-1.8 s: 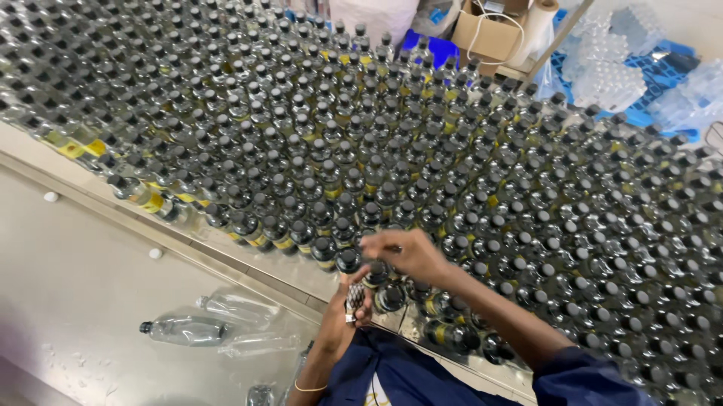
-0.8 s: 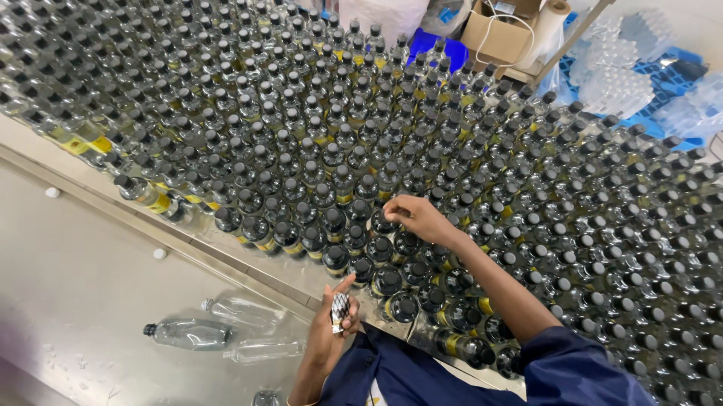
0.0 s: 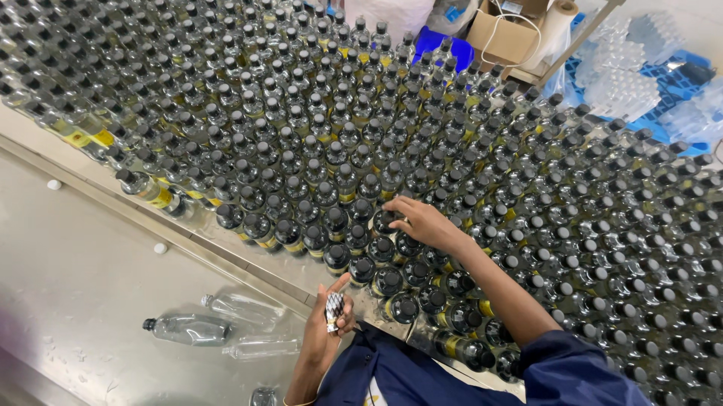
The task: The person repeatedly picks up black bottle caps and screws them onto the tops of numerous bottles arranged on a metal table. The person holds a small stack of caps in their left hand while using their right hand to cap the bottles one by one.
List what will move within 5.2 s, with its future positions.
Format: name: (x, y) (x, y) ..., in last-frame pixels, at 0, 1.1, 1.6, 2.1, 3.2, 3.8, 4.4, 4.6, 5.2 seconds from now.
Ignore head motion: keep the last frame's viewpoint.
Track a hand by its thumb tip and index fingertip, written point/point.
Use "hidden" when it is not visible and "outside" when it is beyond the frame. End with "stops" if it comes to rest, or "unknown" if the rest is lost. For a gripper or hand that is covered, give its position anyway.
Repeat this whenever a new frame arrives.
stack of patterned cap seal sleeves: (333, 310) (329, 312) (330, 312) (330, 311) (355, 310) (344, 307) (323, 290) (340, 291) (329, 297)
clear cap seal sleeve: hidden hidden hidden hidden hidden (353, 274) (350, 251) (346, 271) (352, 227)
left hand: (323, 287)/(348, 274) (318, 289)/(345, 276) (319, 288)/(346, 276) (319, 289)/(347, 277) (341, 278)/(364, 305) (333, 283)/(358, 297) (305, 266)/(338, 256) (321, 266)/(361, 263) (317, 273)/(345, 262)
right hand: (390, 226)/(383, 210) (382, 233)/(393, 215) (390, 228)/(375, 212) (385, 235)/(387, 215) (361, 293)/(352, 287) (360, 271)/(352, 266) (353, 246)/(345, 236) (351, 264)/(341, 257) (356, 219)/(344, 211)

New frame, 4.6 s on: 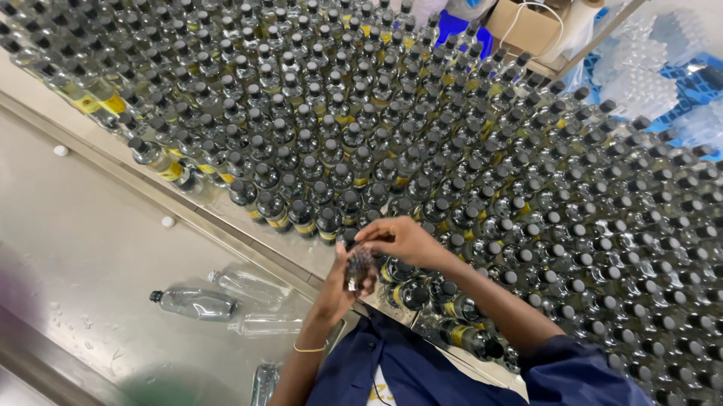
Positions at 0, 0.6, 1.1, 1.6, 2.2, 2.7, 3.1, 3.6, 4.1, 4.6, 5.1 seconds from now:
stack of patterned cap seal sleeves: (355, 272) (343, 278) (340, 280) (336, 285) (355, 292) (328, 283) (333, 275) (341, 271) (324, 276) (320, 282) (337, 274)
clear cap seal sleeve: (363, 253) (370, 209) (372, 216) (371, 217) hidden hidden hidden hidden hidden hidden hidden
left hand: (337, 246)/(376, 245) (333, 253)/(360, 244) (332, 255)/(360, 246) (327, 261)/(353, 251) (343, 261)/(362, 284) (315, 261)/(342, 248) (316, 253)/(338, 238) (326, 250)/(341, 236) (306, 255)/(327, 241) (303, 263)/(326, 250) (320, 254)/(343, 239)
right hand: (368, 246)/(359, 238) (374, 201)/(363, 192) (375, 220)/(370, 211) (377, 221)/(364, 208) (359, 270)/(342, 259) (347, 229)/(342, 217) (348, 227)/(340, 221) (351, 241)/(348, 231) (351, 248)/(348, 229) (349, 251)/(351, 227) (353, 244)/(341, 237)

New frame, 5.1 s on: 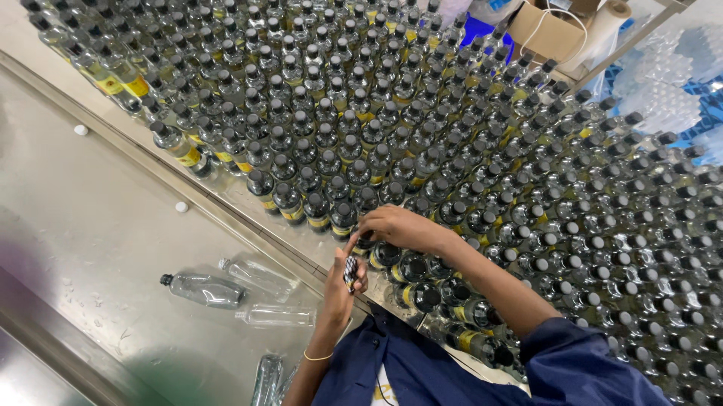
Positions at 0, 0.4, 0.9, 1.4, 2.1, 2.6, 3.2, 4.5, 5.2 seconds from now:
stack of patterned cap seal sleeves: (350, 271) (353, 272) (344, 274) (345, 288) (375, 303) (403, 330) (361, 300) (366, 290) (398, 313)
clear cap seal sleeve: hidden hidden hidden hidden hidden (414, 306) (388, 252) (391, 256) hidden
left hand: (335, 250)/(358, 236) (337, 249)/(356, 235) (328, 253)/(348, 238) (328, 266)/(355, 251) (359, 285)/(389, 280) (401, 290)/(426, 303) (348, 274)/(373, 262) (352, 267)/(375, 254) (402, 284)/(420, 298)
right hand: (368, 242)/(356, 235) (369, 240)/(360, 230) (372, 241)/(358, 224) (365, 242)/(355, 228) (391, 309)/(380, 292) (412, 313)/(404, 296) (389, 244)/(378, 235) (391, 273)/(385, 251) (410, 292)/(404, 277)

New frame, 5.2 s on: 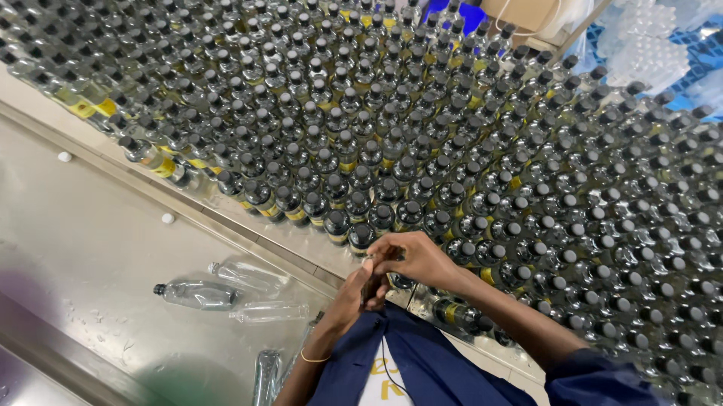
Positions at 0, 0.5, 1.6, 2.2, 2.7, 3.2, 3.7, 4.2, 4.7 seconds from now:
stack of patterned cap seal sleeves: (368, 290) (361, 277) (358, 260) (358, 255) (347, 255) (345, 257) (364, 264) (378, 273) (358, 263)
clear cap seal sleeve: hidden (380, 244) (377, 227) (382, 224) (381, 206) (385, 212) hidden hidden hidden
clear cap seal sleeve: hidden hidden hidden hidden hidden hidden hidden (392, 245) (423, 177)
left hand: (369, 261)/(389, 273) (360, 248)/(385, 245) (350, 232)/(378, 225) (347, 231)/(373, 231) (333, 233)/(360, 225) (332, 235)/(360, 227) (355, 237)/(380, 234) (374, 245)/(399, 241) (352, 239)/(377, 230)
right hand: (375, 268)/(368, 254) (386, 241)/(375, 233) (375, 227)/(373, 213) (380, 226)/(378, 211) (384, 198)/(378, 189) (387, 216)/(384, 211) (370, 255)/(365, 230) (397, 247)/(393, 230) (423, 173)/(418, 164)

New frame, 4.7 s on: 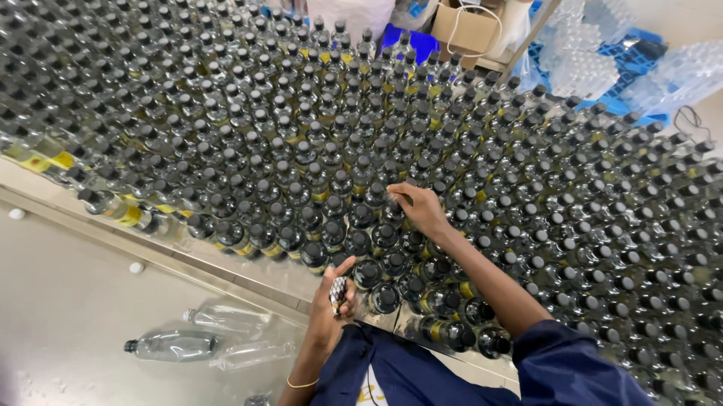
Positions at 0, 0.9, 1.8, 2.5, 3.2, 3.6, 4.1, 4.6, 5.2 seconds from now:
stack of patterned cap seal sleeves: (338, 293) (341, 299) (340, 307) (368, 302) (423, 314) (398, 301) (352, 307) (346, 301) (337, 306)
clear cap seal sleeve: hidden hidden hidden hidden hidden (404, 285) (424, 154) (434, 159) (423, 160)
left hand: (329, 270)/(353, 257) (332, 275)/(357, 263) (328, 285)/(353, 272) (356, 277)/(378, 261) (416, 284)/(437, 300) (385, 273)/(410, 291) (339, 283)/(367, 271) (334, 278)/(362, 269) (323, 283)/(352, 272)
right hand: (392, 196)/(387, 188) (399, 198)/(390, 192) (395, 216)/(389, 198) (391, 251)/(379, 237) (427, 297)/(416, 281) (403, 280)/(392, 267) (423, 147)/(416, 139) (427, 167)/(430, 162) (420, 169)/(417, 152)

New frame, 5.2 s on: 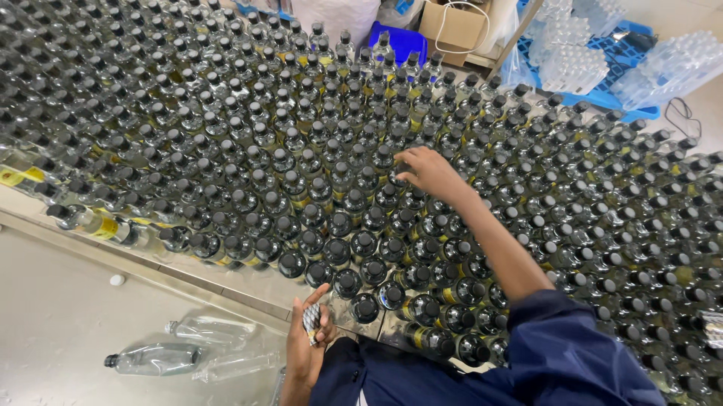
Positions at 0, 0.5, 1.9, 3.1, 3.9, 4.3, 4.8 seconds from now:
stack of patterned cap seal sleeves: (312, 321) (358, 314) (321, 323) (348, 315) (337, 328) (329, 333) (331, 328)
left hand: (297, 298)/(328, 285) (345, 291)/(373, 289) (308, 300)/(339, 285) (335, 289)/(361, 302) (325, 303)/(351, 285) (315, 308)/(343, 291) (317, 304)/(346, 288)
right hand: (398, 177)/(395, 160) (360, 318)/(351, 292) (395, 186)/(387, 177) (357, 306)/(343, 292) (366, 236)/(359, 224) (367, 246)/(361, 239) (368, 251)/(363, 235)

